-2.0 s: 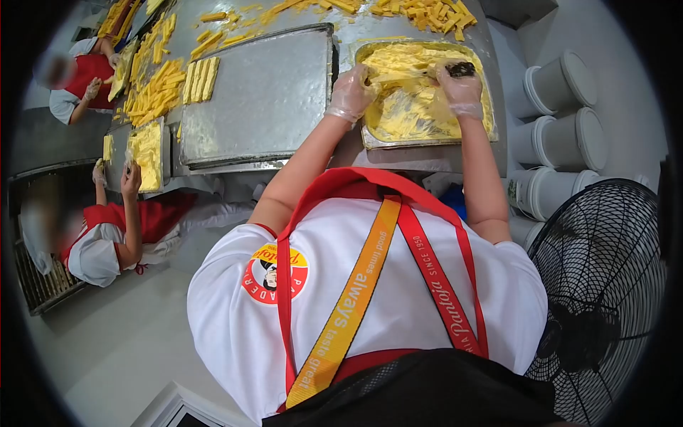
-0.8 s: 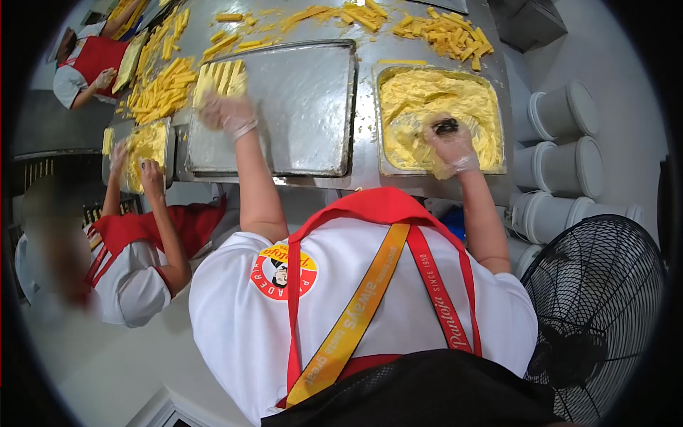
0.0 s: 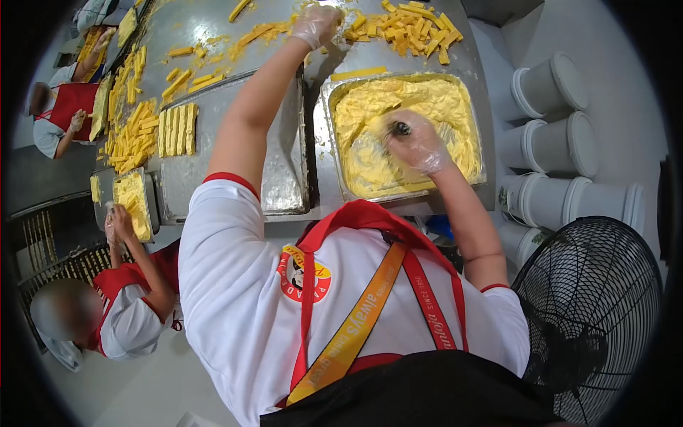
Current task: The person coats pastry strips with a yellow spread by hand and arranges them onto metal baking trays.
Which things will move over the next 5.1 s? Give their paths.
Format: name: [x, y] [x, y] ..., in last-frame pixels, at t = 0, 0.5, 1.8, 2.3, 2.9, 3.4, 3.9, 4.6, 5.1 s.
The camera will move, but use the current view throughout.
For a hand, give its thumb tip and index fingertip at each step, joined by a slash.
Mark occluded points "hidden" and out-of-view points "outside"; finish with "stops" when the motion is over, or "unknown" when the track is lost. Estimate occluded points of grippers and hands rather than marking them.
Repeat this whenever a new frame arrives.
black-handled spatula: [398, 130] [429, 122] [451, 140] [461, 145] [433, 134] [439, 105] [422, 121] [458, 108] [436, 118]
yellow pastry strip: hidden [366, 69] [389, 137] [225, 112] [203, 118] stops
yellow pastry strip: [359, 74] [359, 74] [359, 74] [359, 74] [359, 74] [359, 74] [361, 57] [376, 118] [372, 120]
left hand: [336, 26]/[334, 20] [353, 59]/[347, 41] [369, 152]/[363, 139] [234, 145]/[224, 146] [201, 149]/[193, 153] [317, 78]/[313, 63] [338, 61]/[339, 51] [360, 122]/[354, 101] [355, 131]/[352, 108]
right hand: [386, 133]/[390, 123] [419, 129]/[428, 124] [433, 132]/[437, 134] [447, 135]/[455, 141] [417, 133]/[429, 135] [427, 103]/[434, 95] [410, 124]/[414, 115] [444, 108]/[448, 103] [420, 116]/[424, 116]

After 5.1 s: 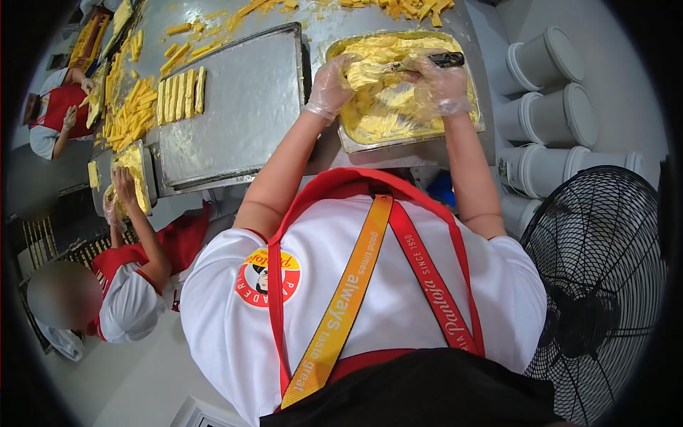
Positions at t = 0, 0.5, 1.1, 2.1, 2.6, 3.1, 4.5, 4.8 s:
black-handled spatula: [432, 62] [439, 65] [444, 73] [323, 108] [325, 107] [327, 111] hidden hidden
flat metal baking tray: [232, 108] [232, 108] [232, 108] [232, 108] [232, 108] [232, 108] [213, 120] [215, 122]
yellow pastry strip: [370, 70] [375, 77] [203, 90] [208, 90] stops
left hand: [355, 80]/[351, 57] [351, 86]/[348, 73] [207, 110]/[197, 112] [248, 114]/[223, 109] [247, 112]/[233, 107] [243, 109]/[230, 105] [153, 126]/[152, 122] [158, 124]/[152, 120]
right hand: [417, 62]/[420, 63] [430, 62]/[437, 70] [432, 71]/[442, 71] [333, 110]/[331, 103] [339, 116]/[340, 99] [338, 57]/[342, 49] [213, 54]/[226, 40] [215, 54]/[229, 43]

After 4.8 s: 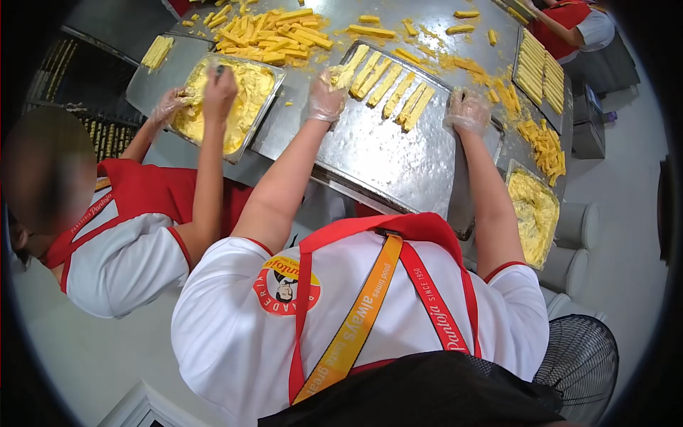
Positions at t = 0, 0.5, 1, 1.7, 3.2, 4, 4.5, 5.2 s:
flat metal baking tray: [386, 133] [411, 134] [414, 136] [416, 139] [411, 141] stops
left hand: [347, 83]/[342, 71] [345, 88]/[337, 77] [350, 88]/[339, 79] [356, 92]/[344, 81] [330, 28]/[326, 27] [356, 13]/[354, 12] [381, 27]/[386, 25] [295, 34]/[307, 23]
right hand: [458, 93]/[466, 95] [475, 154]/[492, 152] [480, 170]/[501, 171] [481, 174]/[502, 178] [486, 169]/[499, 173] stops

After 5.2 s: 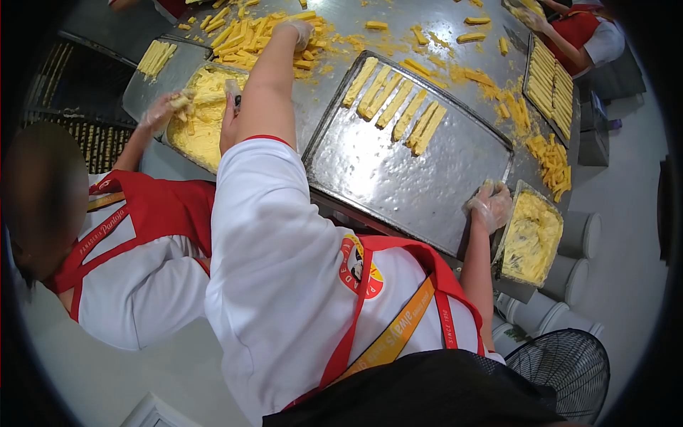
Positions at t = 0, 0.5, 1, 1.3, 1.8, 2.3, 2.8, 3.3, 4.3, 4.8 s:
black-handled spatula: hidden hidden hidden hidden [499, 266] [548, 225] [545, 221] [556, 236] [559, 247] [557, 258]
yellow pastry strip: hidden hidden hidden [485, 167] [503, 179] [502, 179] [514, 176] [555, 247] [541, 243] [529, 248]
yellow pastry strip: hidden hidden hidden [487, 174] [503, 183] [492, 187] stops
left hand: [294, 46]/[306, 35] [306, 41]/[310, 33] [452, 48]/[444, 35] [494, 177]/[497, 160] [495, 184]/[501, 171] [498, 180]/[501, 162] [509, 179]/[514, 164] [542, 243]/[547, 236] [521, 241]/[532, 225] [516, 238]/[516, 222]
right hand: [489, 184]/[499, 188] [490, 185]/[500, 187] [491, 185]/[501, 186] [518, 233]/[525, 222] [509, 266]/[506, 261] [545, 227]/[546, 221] [540, 223]/[541, 223] [551, 235]/[552, 232] [551, 245]/[548, 247] [549, 256]/[552, 253]

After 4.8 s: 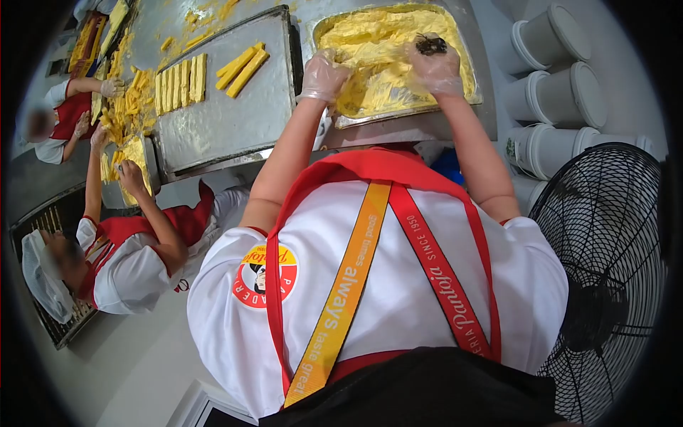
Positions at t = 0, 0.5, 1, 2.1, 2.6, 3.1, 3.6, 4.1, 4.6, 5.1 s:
black-handled spatula: [428, 46] [440, 51] [387, 61] [438, 28] [431, 31] [412, 29] [426, 34] [402, 31] [420, 42] [412, 44]
yellow pastry strip: [376, 66] [203, 55] [204, 68] [202, 76] stops
yellow pastry strip: [237, 69] [237, 69] [237, 69] [263, 39] [363, 45] [360, 47] [367, 56] [348, 59] [193, 72] [204, 70]
left hand: [347, 70]/[338, 56] [203, 80]/[197, 80] [206, 90]/[195, 91] [254, 64]/[243, 62] [340, 61]/[331, 47] [345, 61]/[330, 40] [339, 67]/[332, 54] [323, 90]/[335, 73] [194, 92]/[190, 92] [205, 89]/[200, 93]
right hand: [406, 51]/[411, 45] [416, 51]/[434, 56] [372, 62]/[384, 52] [420, 34]/[427, 27] [416, 34]/[420, 27] [398, 33]/[408, 30] [404, 35]/[414, 33] [390, 45]/[404, 34] [405, 46]/[418, 46] [396, 47]/[410, 46]

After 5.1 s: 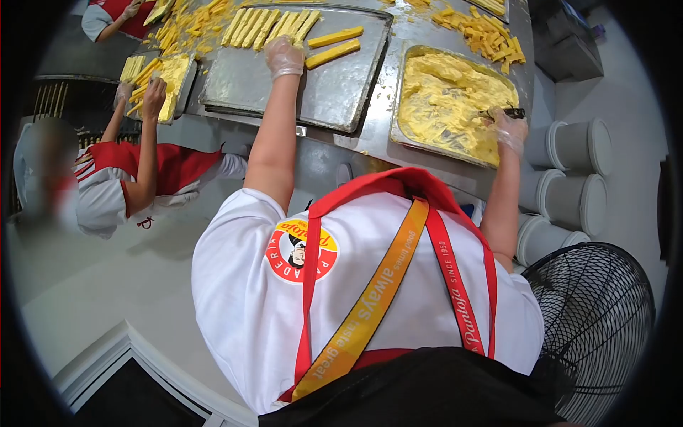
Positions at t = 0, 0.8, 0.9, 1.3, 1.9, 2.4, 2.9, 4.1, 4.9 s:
black-handled spatula: [505, 113] [493, 83] [503, 87] [510, 91] [497, 97] [498, 104] [511, 102] [475, 102] [483, 94]
yellow pastry strip: [335, 37] [339, 13] [366, 20] [437, 96] [439, 87] [443, 95] [460, 94] [316, 26] [320, 29]
left hand: [297, 44]/[289, 45] [333, 31]/[324, 21] [363, 42]/[352, 31] [427, 97]/[430, 76] [421, 97]/[424, 72] [424, 92]/[421, 78] [428, 106]/[442, 99] [320, 42]/[305, 35] [339, 62]/[330, 54]
right hand: [493, 109]/[501, 113] [479, 84]/[486, 86] [485, 86]/[493, 84] [504, 89]/[509, 91] [485, 96]/[491, 98] [486, 98]/[491, 100] [497, 100]/[501, 101] [472, 100]/[480, 101] [479, 93]/[482, 90]

